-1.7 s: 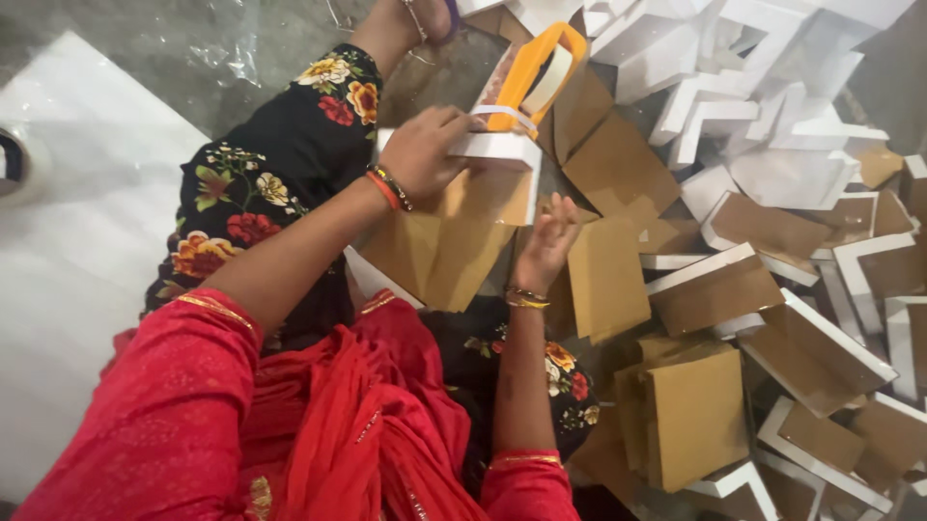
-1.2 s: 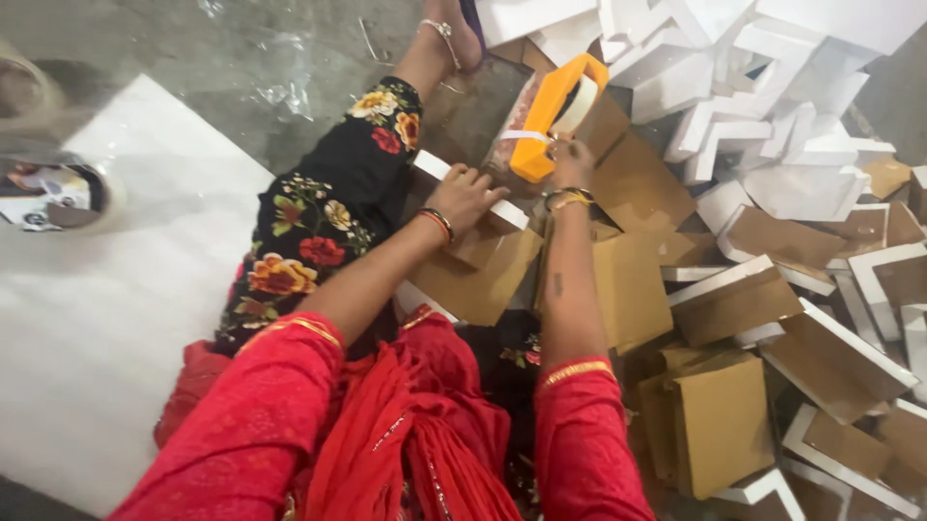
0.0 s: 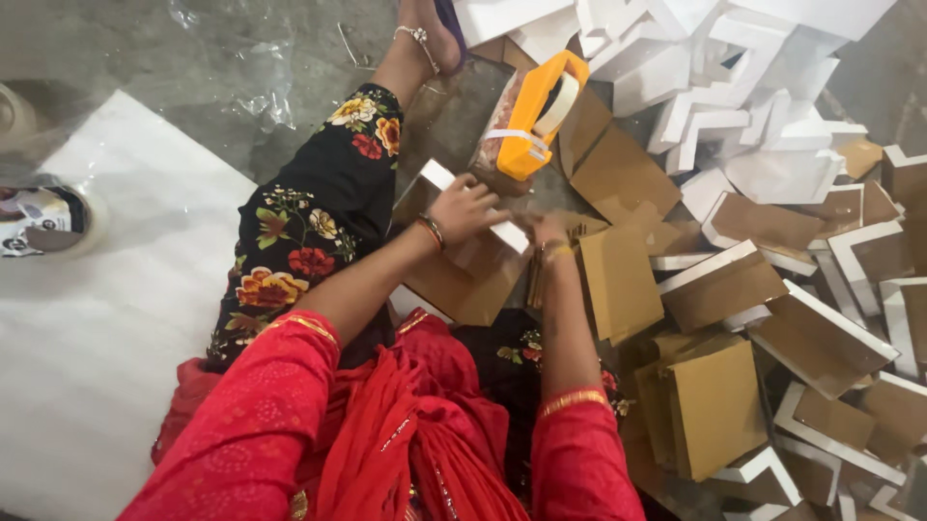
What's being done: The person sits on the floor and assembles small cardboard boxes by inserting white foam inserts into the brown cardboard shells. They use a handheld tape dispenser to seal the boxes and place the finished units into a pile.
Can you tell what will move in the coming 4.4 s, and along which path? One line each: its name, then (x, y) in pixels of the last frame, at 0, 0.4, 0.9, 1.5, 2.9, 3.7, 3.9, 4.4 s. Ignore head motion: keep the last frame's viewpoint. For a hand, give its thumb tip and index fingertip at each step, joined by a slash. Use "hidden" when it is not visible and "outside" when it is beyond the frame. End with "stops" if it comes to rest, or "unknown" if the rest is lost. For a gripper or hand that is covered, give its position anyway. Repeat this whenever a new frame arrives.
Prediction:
cardboard-lined foam corner protector: (466, 229) (471, 233) (828, 238) hidden hidden hidden hidden hidden
white L-shaped foam piece: (710, 135) (710, 135) (710, 135) (710, 135) (710, 135) (683, 123) (660, 156) (491, 249)
white L-shaped foam piece: (684, 110) (684, 110) (684, 110) (684, 110) (684, 110) (649, 108) (585, 143) (585, 143)
left hand: (489, 217)/(503, 216) (483, 227)/(503, 216) (451, 145)/(441, 138) (448, 252)/(461, 209) (452, 253)/(454, 213) (452, 268)/(458, 206) (453, 266)/(459, 204) (435, 203)/(451, 185)
right hand: (521, 213)/(519, 207) (524, 243)/(515, 230) (685, 265)/(700, 258) (649, 187)/(685, 169) (622, 199)/(651, 175) (621, 179)/(647, 155) (622, 218)/(630, 208) (446, 281)/(460, 254)

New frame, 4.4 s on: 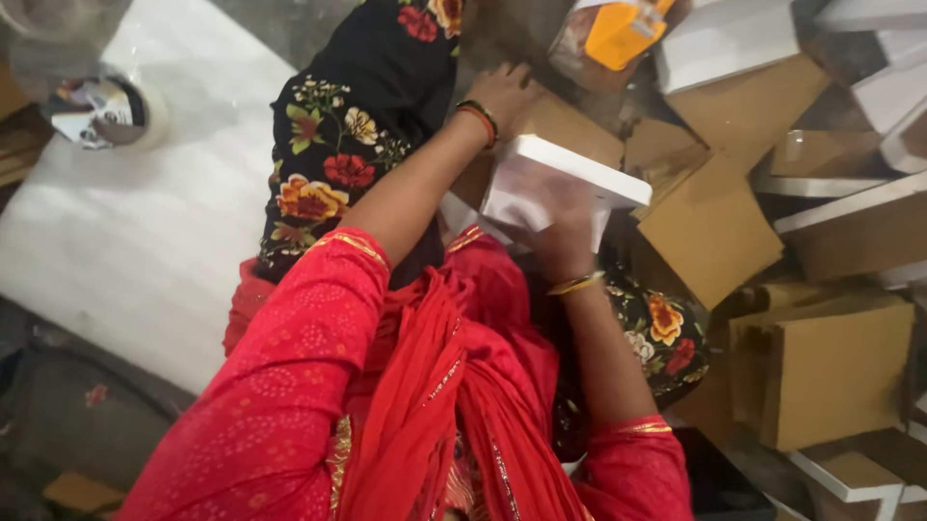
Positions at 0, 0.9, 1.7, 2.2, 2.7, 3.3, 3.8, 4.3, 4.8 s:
white L-shaped foam piece: (558, 185) (500, 183) (548, 155) (545, 163) (545, 163) (562, 148) (562, 146) (562, 151) (604, 126)
folded brown cardboard sheet: (710, 232) (710, 232) (708, 223) (704, 230) (692, 223) (542, 180) (530, 180) (543, 188) (591, 145)
folded brown cardboard sheet: (558, 133) (572, 129) (560, 109) (572, 112) (571, 112) (571, 118) (572, 109) (577, 123) (621, 106)
left hand: (515, 115)/(537, 92) (550, 105)/(570, 80) (528, 148)/(555, 115) (530, 151)/(555, 119) (532, 150)/(557, 118) (530, 133)/(560, 119) (539, 159)/(562, 123) (518, 148)/(562, 122) (542, 140)/(573, 62)
right hand: (509, 213)/(529, 182) (545, 197)/(552, 163) (647, 220)/(716, 163) (666, 212)/(701, 190) (692, 212)/(699, 190) (527, 215)/(512, 178) (528, 187)/(523, 163) (588, 191)/(621, 161) (611, 180)/(628, 164)

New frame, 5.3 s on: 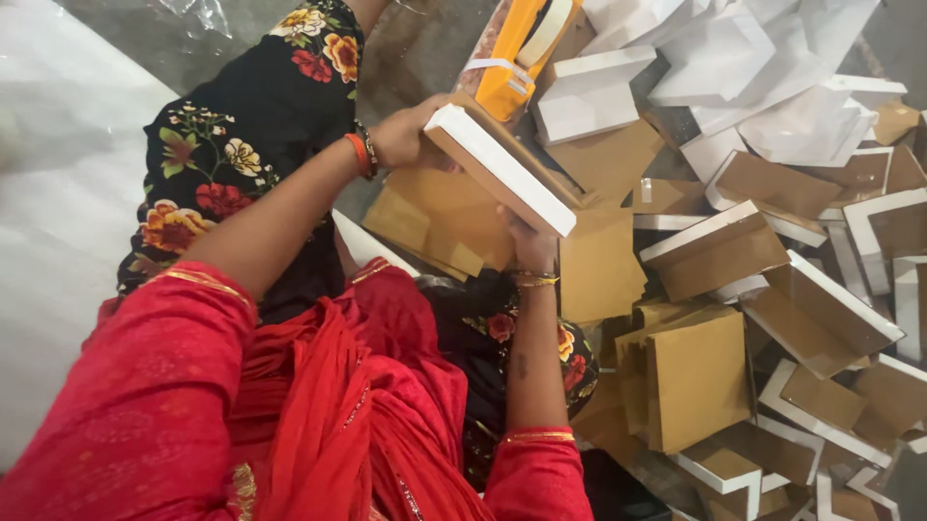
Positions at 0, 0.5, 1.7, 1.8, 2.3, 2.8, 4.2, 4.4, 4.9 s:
white L-shaped foam piece: (500, 169) (493, 177) (489, 167) (488, 167) (489, 165) (489, 165) (451, 144) (443, 150) (435, 145)
folded brown cardboard sheet: (487, 185) (480, 192) (476, 183) (476, 183) (477, 180) (476, 180) (427, 173) (429, 188) (433, 193)
left hand: (448, 177)/(461, 106) (443, 183)/(461, 146) (435, 181)/(447, 154) (436, 181)/(447, 154) (435, 180)/(445, 155) (436, 180)/(445, 153) (422, 160)/(452, 79) (453, 180)/(482, 129) (458, 172)/(464, 154)
right hand: (503, 210)/(515, 199) (508, 212)/(513, 203) (497, 212)/(514, 198) (496, 212)/(515, 197) (496, 212)/(514, 198) (495, 211)/(513, 196) (478, 187)/(491, 162) (470, 183)/(482, 163) (467, 195)/(490, 162)

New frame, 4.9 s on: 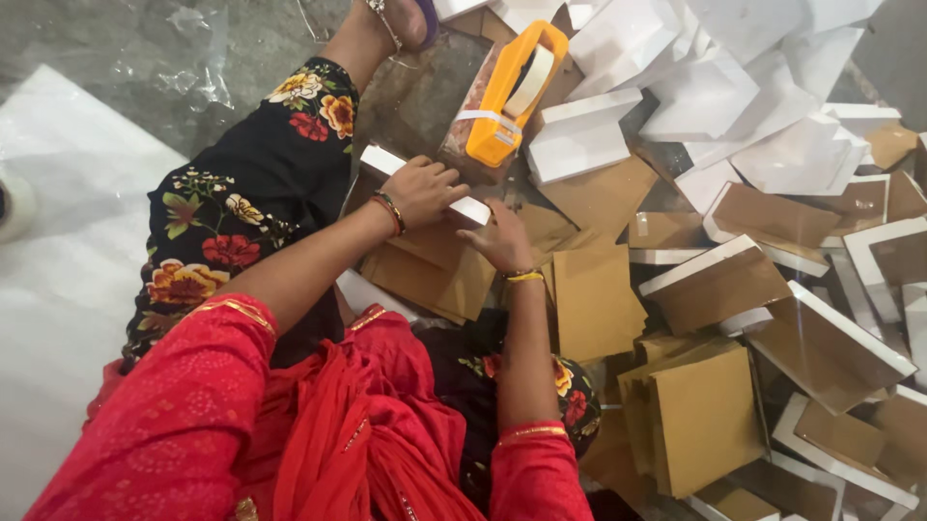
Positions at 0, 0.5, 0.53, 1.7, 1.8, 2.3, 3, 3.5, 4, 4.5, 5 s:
white L-shaped foam piece: (427, 187) (427, 184) (427, 184) (425, 185) (424, 184) (423, 184) (429, 186) (433, 184) (434, 187) (446, 204) (432, 187)
left hand: (450, 211)/(455, 194) (447, 209)/(457, 192) (447, 209)/(457, 192) (449, 208)/(457, 192) (449, 208)/(456, 191) (451, 213)/(455, 191) (451, 206)/(458, 191) (455, 202)/(462, 192) (453, 191)/(461, 193) (460, 219)/(477, 215) (451, 213)/(468, 190)
right hand: (460, 232)/(481, 200) (475, 212)/(480, 199) (475, 211)/(480, 200) (477, 208)/(477, 197) (477, 207)/(477, 197) (480, 205)/(476, 196) (526, 120)/(526, 130) (501, 209)/(496, 218) (480, 197)/(497, 181) (494, 214)/(489, 209) (499, 215)/(496, 198)

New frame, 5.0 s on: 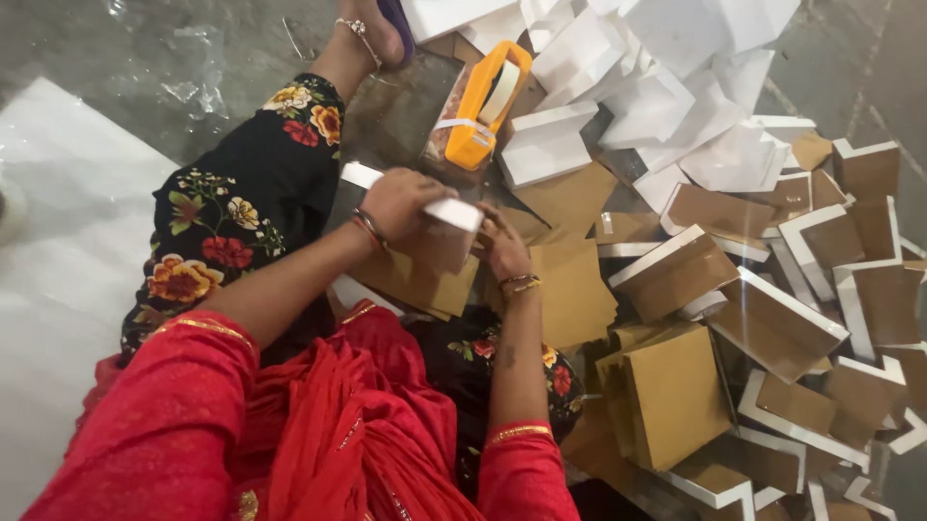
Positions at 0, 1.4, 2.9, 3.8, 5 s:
white L-shaped foam piece: (417, 200) (427, 196) (420, 216) (424, 196) (472, 211)
folded brown cardboard sheet: (432, 243) (435, 226) (416, 257) (410, 234) (450, 238)
left hand: (437, 223)/(452, 200) (434, 206)/(448, 200) (425, 217)/(435, 213) (390, 191)/(408, 149) (432, 208)/(435, 181)
right hand: (482, 225)/(478, 210) (496, 187)/(492, 203) (456, 229)/(463, 229) (445, 222)/(465, 194) (458, 234)/(450, 244)

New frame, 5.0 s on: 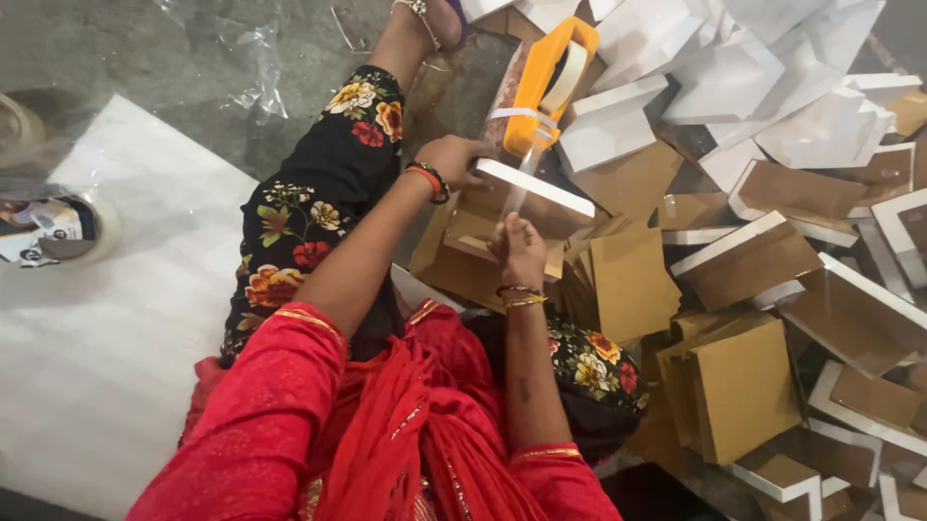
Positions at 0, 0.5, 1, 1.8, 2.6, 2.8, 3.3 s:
white L-shaped foam piece: (530, 191) (528, 202) (531, 200) (514, 220) (546, 167) (543, 164) (521, 186)
folded brown cardboard sheet: (507, 220) (510, 230) (504, 226) (498, 238) (525, 204) (520, 202) (505, 197)
left hand: (489, 189)/(491, 160) (487, 192)/(497, 162) (481, 182)/(496, 166) (481, 201)/(504, 187) (509, 194)/(492, 140) (504, 180)/(494, 157) (495, 156)/(487, 132)
right hand: (515, 215)/(505, 224) (491, 218)/(491, 211) (499, 206)/(508, 199) (517, 182)/(541, 175) (550, 214)/(581, 199) (554, 210)/(572, 199) (563, 204)/(556, 204)

